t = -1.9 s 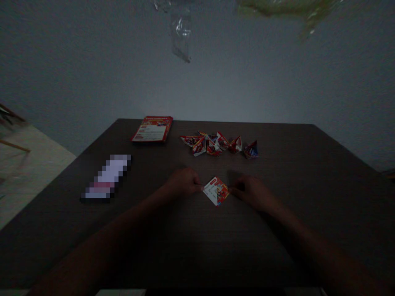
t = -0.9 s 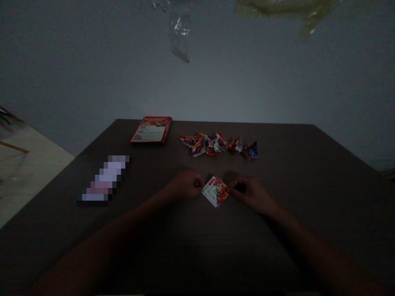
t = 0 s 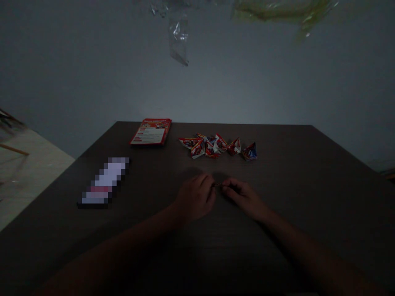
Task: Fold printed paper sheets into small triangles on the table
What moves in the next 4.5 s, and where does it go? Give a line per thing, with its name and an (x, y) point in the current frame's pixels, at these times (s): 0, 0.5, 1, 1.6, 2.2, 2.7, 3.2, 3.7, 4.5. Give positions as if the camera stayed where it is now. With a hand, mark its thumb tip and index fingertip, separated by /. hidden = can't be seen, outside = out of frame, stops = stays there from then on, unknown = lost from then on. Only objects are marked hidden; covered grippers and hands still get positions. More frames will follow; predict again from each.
left hand: (213, 190)/(215, 185) (213, 183)/(210, 183) (205, 183)/(204, 169) (213, 200)/(218, 193) (211, 199)/(212, 194) (207, 193)/(204, 194) (207, 189)/(203, 189) (207, 191)/(204, 189) (214, 191)/(202, 190)
right hand: (223, 188)/(223, 192) (220, 191)/(221, 194) (225, 185)/(224, 187) (227, 186)/(222, 185) (225, 198)/(222, 196) (226, 192)/(225, 193) (223, 187)/(226, 191) (223, 187)/(228, 190) (216, 189)/(227, 192)

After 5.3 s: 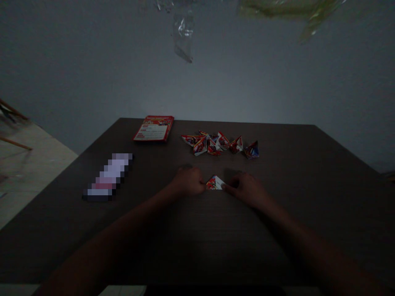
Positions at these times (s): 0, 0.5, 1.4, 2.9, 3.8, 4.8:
left hand: (207, 187)/(199, 189) (202, 187)/(197, 189) (200, 188)/(197, 188) (218, 191)/(218, 181) (218, 190)/(217, 181) (222, 189)/(221, 184)
right hand: (223, 185)/(230, 190) (228, 186)/(233, 189) (233, 187)/(234, 189) (229, 190)/(228, 187) (229, 187)/(227, 184) (224, 184)/(220, 182)

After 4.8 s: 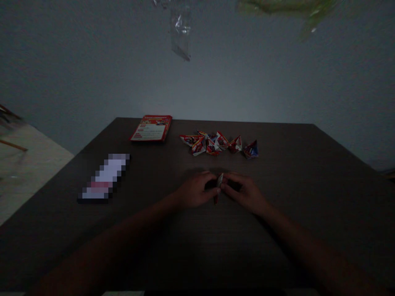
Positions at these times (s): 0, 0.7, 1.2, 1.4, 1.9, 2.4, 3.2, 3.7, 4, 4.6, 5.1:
folded red and white printed paper: (218, 187) (218, 189) (218, 190) (218, 192) (218, 194) (217, 194) (216, 194) (216, 194) (217, 193) (218, 186) (219, 179)
left hand: (221, 191)/(220, 185) (217, 191)/(220, 186) (216, 192)/(218, 184) (215, 192)/(218, 185) (215, 195)/(218, 186) (213, 196)/(218, 186) (211, 196)/(219, 188) (210, 196)/(219, 189) (210, 193)/(216, 186) (209, 189)/(214, 189) (215, 188)/(216, 184)
right hand: (222, 185)/(219, 183) (222, 191)/(217, 182) (224, 192)/(217, 182) (224, 193)/(217, 183) (225, 193)/(216, 185) (225, 195)/(215, 189) (226, 198)/(215, 192) (227, 196)/(215, 194) (227, 193)/(219, 189) (229, 186)/(221, 184) (225, 187)/(222, 178)

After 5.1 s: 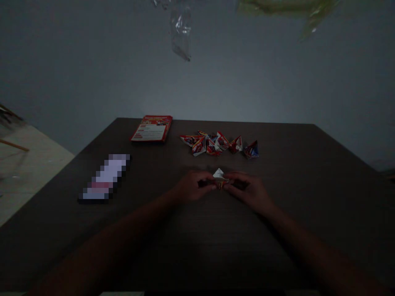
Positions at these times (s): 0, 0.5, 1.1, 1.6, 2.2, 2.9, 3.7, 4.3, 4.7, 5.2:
folded red and white printed paper: (219, 179) (222, 181) (222, 183) (221, 188) (222, 189) (223, 191) (222, 196) (224, 190) (223, 190) (217, 180)
left hand: (215, 188)/(216, 184) (220, 183)/(216, 181) (221, 188)/(218, 173) (220, 184)/(222, 182) (219, 183)/(219, 184) (219, 184)/(214, 190) (218, 189)/(216, 194) (217, 183)/(212, 191) (216, 182)/(210, 191) (210, 174)/(206, 181)
right hand: (226, 187)/(222, 178) (228, 181)/(228, 182) (225, 186)/(226, 176) (223, 191)/(222, 181) (221, 193)/(219, 189) (222, 192)/(221, 191) (224, 190)/(225, 198) (225, 185)/(227, 193) (226, 183)/(222, 186) (226, 193)/(223, 177)

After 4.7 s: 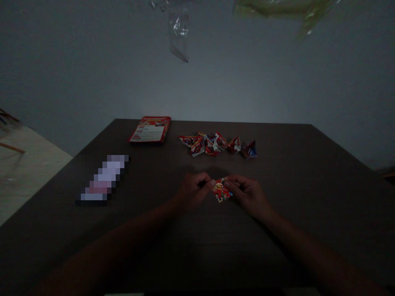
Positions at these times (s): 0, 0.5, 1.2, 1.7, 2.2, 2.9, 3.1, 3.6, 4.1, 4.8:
folded red and white printed paper: (222, 190) (215, 180) (221, 194) (231, 186) (228, 191) (225, 196) (223, 196) (222, 194) (228, 191) (227, 190)
left hand: (215, 183)/(209, 191) (209, 174)/(205, 182) (215, 189)/(209, 193) (221, 184)/(218, 195) (220, 190)/(217, 199) (219, 191)/(214, 200) (218, 192)/(212, 200) (217, 187)/(212, 197) stops
right hand: (224, 183)/(221, 186) (225, 193)/(222, 178) (220, 198)/(214, 193) (223, 190)/(223, 189) (221, 194)/(221, 193) (223, 191)/(222, 195) (223, 191)/(222, 196) (223, 187)/(220, 190) (221, 187)/(221, 189) (223, 189)/(224, 196)

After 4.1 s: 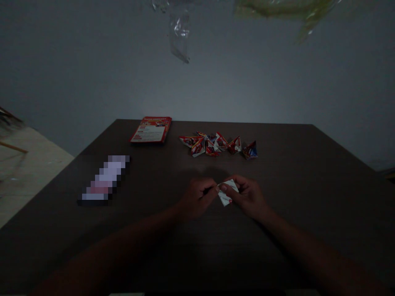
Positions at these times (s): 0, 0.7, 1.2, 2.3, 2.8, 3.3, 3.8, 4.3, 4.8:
folded red and white printed paper: (228, 192) (228, 191) (222, 185) (227, 191) (226, 185) (227, 184) (225, 191) (220, 186) (220, 189)
left hand: (220, 188)/(214, 198) (220, 189)/(214, 199) (214, 182)/(210, 191) (219, 187)/(214, 197) (217, 183)/(213, 194) (219, 187)/(215, 196) (216, 185)/(217, 183) (217, 183)/(217, 181) (221, 186)/(223, 185)
right hand: (221, 188)/(221, 190) (224, 190)/(224, 197) (227, 187)/(230, 200) (230, 179)/(227, 190) (230, 179)/(225, 179) (230, 177)/(226, 174) (228, 183)/(227, 178) (225, 186)/(222, 186) (226, 189)/(220, 190)

